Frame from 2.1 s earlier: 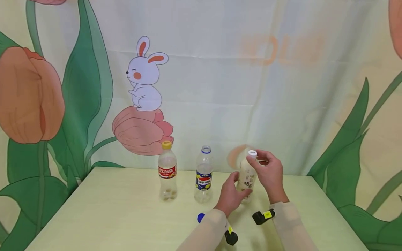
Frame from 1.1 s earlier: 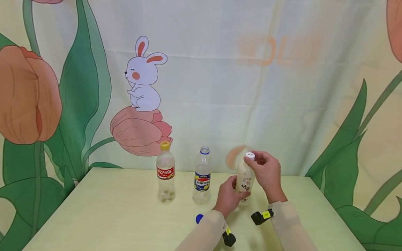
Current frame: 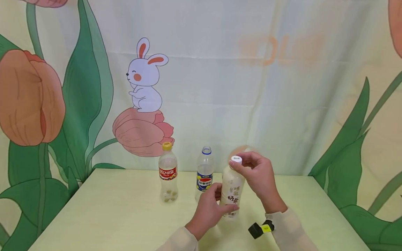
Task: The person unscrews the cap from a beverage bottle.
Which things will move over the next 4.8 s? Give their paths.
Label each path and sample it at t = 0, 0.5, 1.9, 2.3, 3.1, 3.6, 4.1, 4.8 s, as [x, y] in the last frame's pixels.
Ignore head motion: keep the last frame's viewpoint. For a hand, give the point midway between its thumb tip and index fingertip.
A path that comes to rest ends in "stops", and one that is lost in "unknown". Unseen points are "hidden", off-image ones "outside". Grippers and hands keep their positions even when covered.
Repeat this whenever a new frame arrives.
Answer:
cream milk tea bottle: [232, 190] [219, 196] [205, 201] stops
white bottle cap: [236, 160] [227, 167] [208, 170] stops
left hand: [225, 187] [215, 193] [204, 199] [204, 199] [203, 197] [205, 194] [204, 196] [204, 199]
right hand: [225, 156] [216, 163] [199, 167] stops

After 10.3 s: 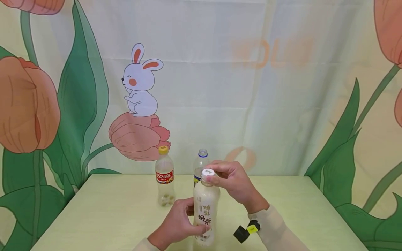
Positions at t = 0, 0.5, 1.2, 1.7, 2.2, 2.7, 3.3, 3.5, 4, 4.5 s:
cream milk tea bottle: [206, 208] [204, 200] [203, 201] [205, 203] stops

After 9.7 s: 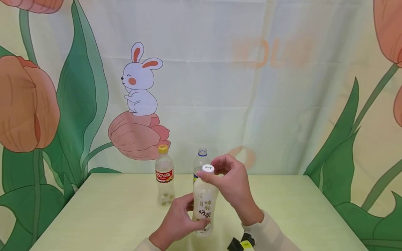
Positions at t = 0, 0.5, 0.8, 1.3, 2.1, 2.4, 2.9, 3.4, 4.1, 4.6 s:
white bottle cap: [208, 169] [206, 169] [206, 168] [206, 169] [207, 170] [207, 169] [207, 169] [207, 170] [209, 168] [216, 172]

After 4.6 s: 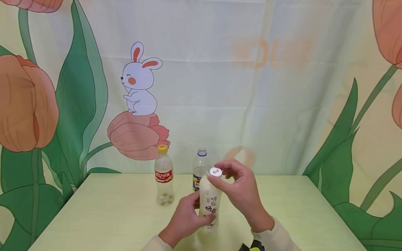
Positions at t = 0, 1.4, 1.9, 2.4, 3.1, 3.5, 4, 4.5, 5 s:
cream milk tea bottle: [210, 201] [232, 185] [237, 179] stops
white bottle cap: [215, 172] [234, 212] [240, 218] [239, 223] stops
left hand: [209, 197] [225, 182] [230, 178] [229, 176] [229, 176] [229, 176] [227, 179] [222, 180] [221, 189]
right hand: [206, 167] [223, 203] [228, 208] [228, 214] [229, 215] [229, 215] [229, 214] [228, 203] [226, 199]

